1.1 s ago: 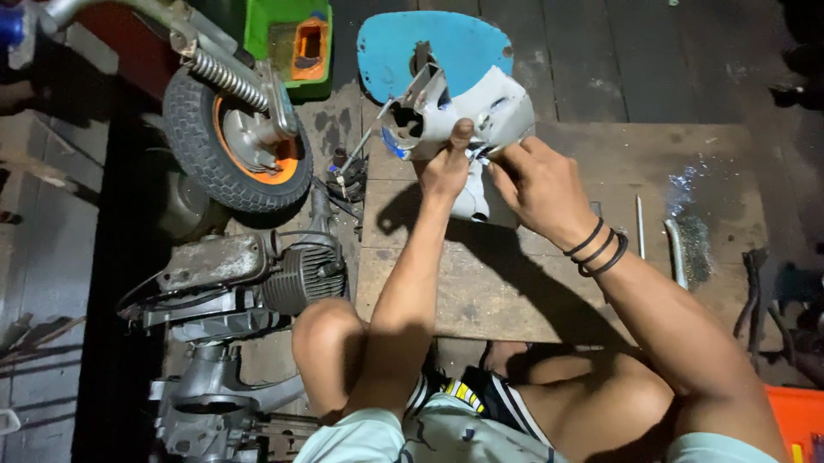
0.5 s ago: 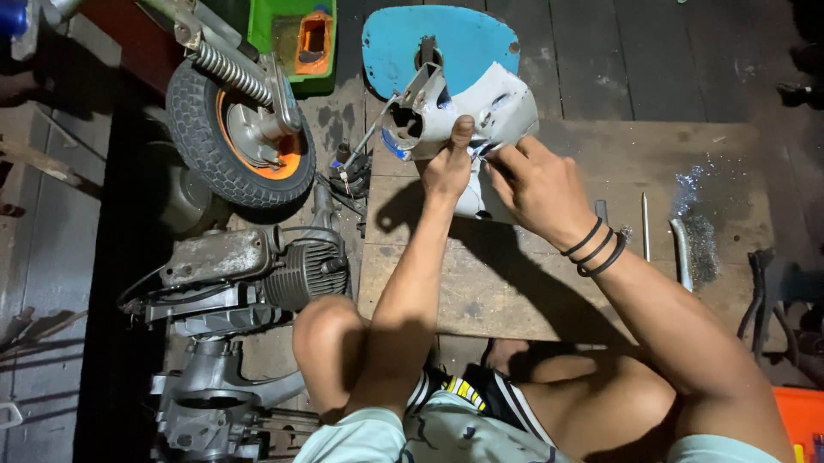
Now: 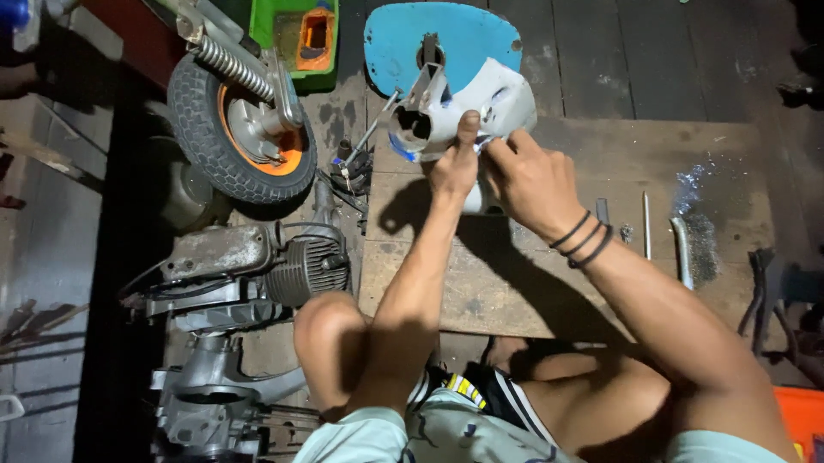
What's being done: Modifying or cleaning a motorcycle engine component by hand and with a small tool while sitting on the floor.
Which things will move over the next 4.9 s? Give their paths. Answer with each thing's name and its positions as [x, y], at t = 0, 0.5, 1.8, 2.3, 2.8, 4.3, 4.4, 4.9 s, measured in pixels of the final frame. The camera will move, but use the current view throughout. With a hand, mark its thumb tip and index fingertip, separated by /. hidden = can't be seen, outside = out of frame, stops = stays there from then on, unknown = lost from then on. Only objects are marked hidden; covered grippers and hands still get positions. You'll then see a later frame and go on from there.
left hand: [485, 99]/[476, 126] [482, 112]/[472, 119] [479, 122]/[467, 135] [482, 121]/[472, 137] [479, 120]/[477, 135] [486, 126]/[474, 138] [466, 125]/[480, 150] [472, 129]/[466, 137]

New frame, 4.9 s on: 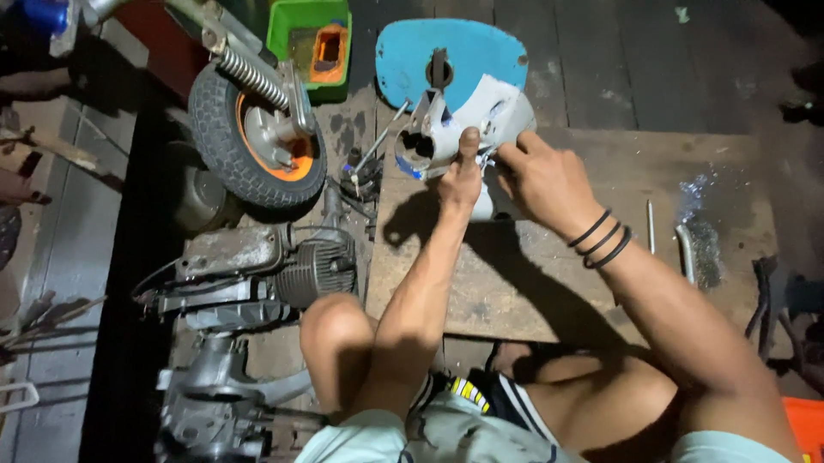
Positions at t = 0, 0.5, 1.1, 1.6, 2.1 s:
white metal motorcycle housing: [471, 139] [475, 152] [484, 160] [497, 160] [498, 161]
small file with dark handle: [502, 166] [545, 138] [544, 152] [553, 163] [552, 169]
left hand: [477, 140]/[471, 148] [452, 123]/[449, 140] [477, 135]/[473, 152] [498, 131]/[501, 163] [507, 140]/[502, 152]
right hand: [505, 172]/[510, 165] [533, 147]/[541, 111] [526, 156]/[540, 142] [527, 159]/[534, 154] [527, 165]/[529, 161]

